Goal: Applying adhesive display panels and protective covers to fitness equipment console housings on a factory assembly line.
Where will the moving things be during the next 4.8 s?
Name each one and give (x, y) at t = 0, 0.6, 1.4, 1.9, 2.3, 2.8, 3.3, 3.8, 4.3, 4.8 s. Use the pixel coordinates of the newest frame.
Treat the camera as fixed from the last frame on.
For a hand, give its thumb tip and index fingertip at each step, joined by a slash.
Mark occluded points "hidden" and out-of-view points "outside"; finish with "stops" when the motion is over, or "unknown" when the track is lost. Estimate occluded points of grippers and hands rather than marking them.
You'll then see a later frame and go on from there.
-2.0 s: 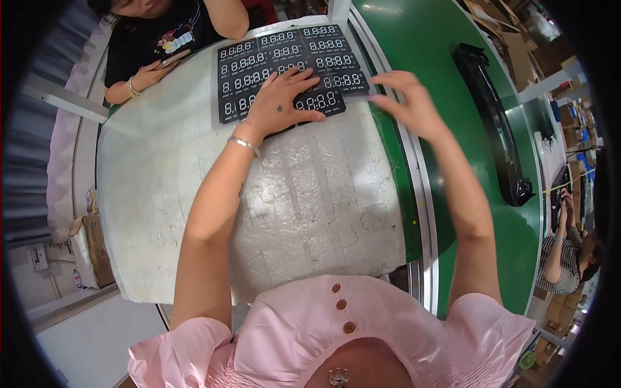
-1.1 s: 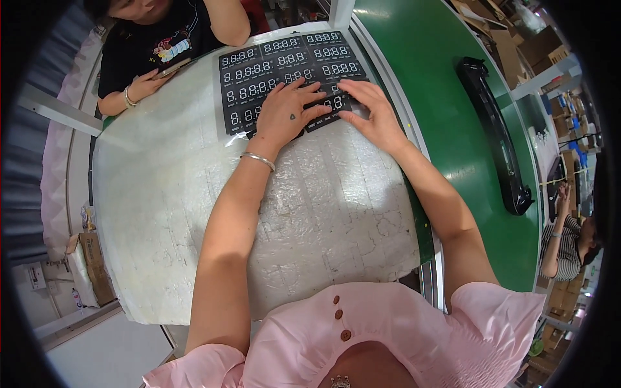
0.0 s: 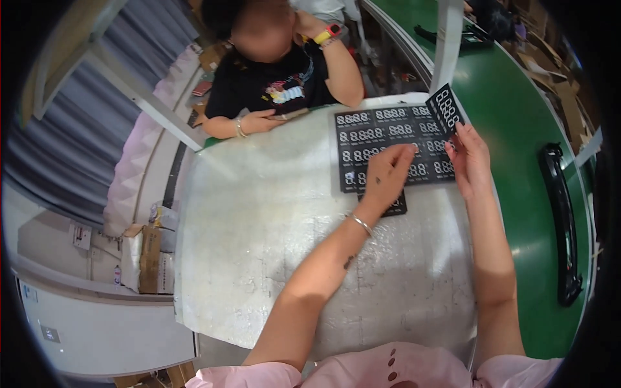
black digit display panel sticker: (446, 111) (442, 115) (401, 147) (399, 146) (399, 144) (454, 113) (471, 37) (476, 61) (481, 98) (480, 158)
black plastic console housing: (456, 37) (456, 37) (456, 37) (456, 37) (456, 37) (456, 37) (456, 37) (486, 66) (554, 259) (367, 272)
left hand: (411, 149)/(412, 151) (455, 253)/(445, 246) (452, 252)/(444, 248) (451, 252)/(446, 247) (452, 251)/(445, 247) (453, 250)/(445, 247) (451, 247)/(441, 245) (455, 246)/(445, 242) (504, 273)/(514, 252) (267, 312)/(233, 290)
right hand: (459, 125)/(455, 125) (454, 131)/(456, 128) (422, 154)/(420, 142) (419, 154)/(418, 148) (421, 151)/(418, 149) (464, 126)/(464, 120) (456, 67)/(472, 50) (494, 105)/(498, 77) unknown

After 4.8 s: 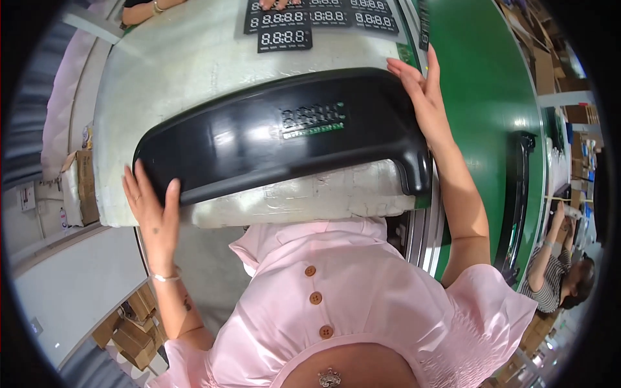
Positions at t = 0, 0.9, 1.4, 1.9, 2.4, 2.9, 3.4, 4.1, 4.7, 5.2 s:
black digit display panel sticker: (424, 24) (474, 49) (402, 66) (335, 125) (338, 131) (338, 130) (336, 131) (335, 134) (332, 137) (331, 141)
black plastic console housing: (286, 134) (284, 152) stops
left hand: (173, 182)/(139, 163) (386, 145)/(369, 91) (400, 256)/(410, 246) (310, 186)/(277, 101) (317, 189)/(288, 109) (317, 190)/(286, 107) (314, 191)/(281, 101) (312, 197)/(279, 104) (314, 196)/(289, 131) (311, 196)/(292, 134)
right hand: (406, 71)/(428, 47) (473, 95)/(482, 76) (438, 83)/(440, 68) (368, 119)/(359, 97) (368, 123)/(360, 104) (367, 123)/(359, 103) (366, 125)/(358, 105) (365, 128)/(356, 107) (364, 130)/(355, 110) (356, 131)/(354, 108)

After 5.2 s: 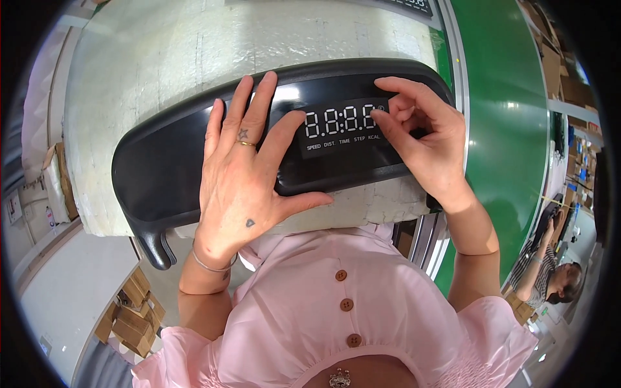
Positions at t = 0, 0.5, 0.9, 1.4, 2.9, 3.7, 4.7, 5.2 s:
clear plastic film sheet: hidden hidden hidden hidden (141, 141) (137, 118) (152, 92) (152, 123)
left hand: (318, 194)/(296, 118) (315, 195)/(297, 119) (312, 203)/(294, 132) (298, 209)/(296, 180) (75, 92)/(67, 112) (131, 107)/(117, 85) (85, 57)/(83, 64) (89, 115)/(82, 105)
right hand: (377, 116)/(378, 88) (379, 114)/(383, 79) (392, 109)/(418, 78) (331, 127)/(318, 45) (248, 86)/(239, 25) (153, 62)/(152, 24) (159, 55)/(160, 23) (138, 75)/(130, 50)

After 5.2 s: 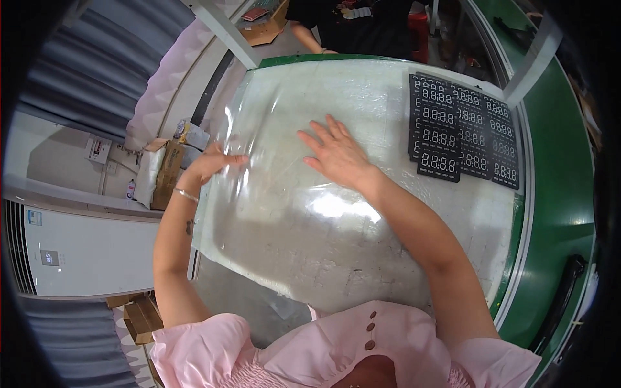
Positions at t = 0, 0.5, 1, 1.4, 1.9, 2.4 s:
clear plastic film sheet: (296, 199) (290, 225) (308, 260) (301, 284) (310, 279) (286, 318)
left hand: (247, 162)/(234, 143) (249, 216)/(242, 204) (268, 267)/(262, 246) (270, 296)/(269, 271) (285, 256)/(291, 234) (275, 319)/(262, 292)
right hand: (305, 159)/(302, 131) (294, 130)/(297, 100) (309, 202)/(319, 156) (302, 281)/(298, 262) (313, 305)/(304, 298) (300, 335)/(297, 335)

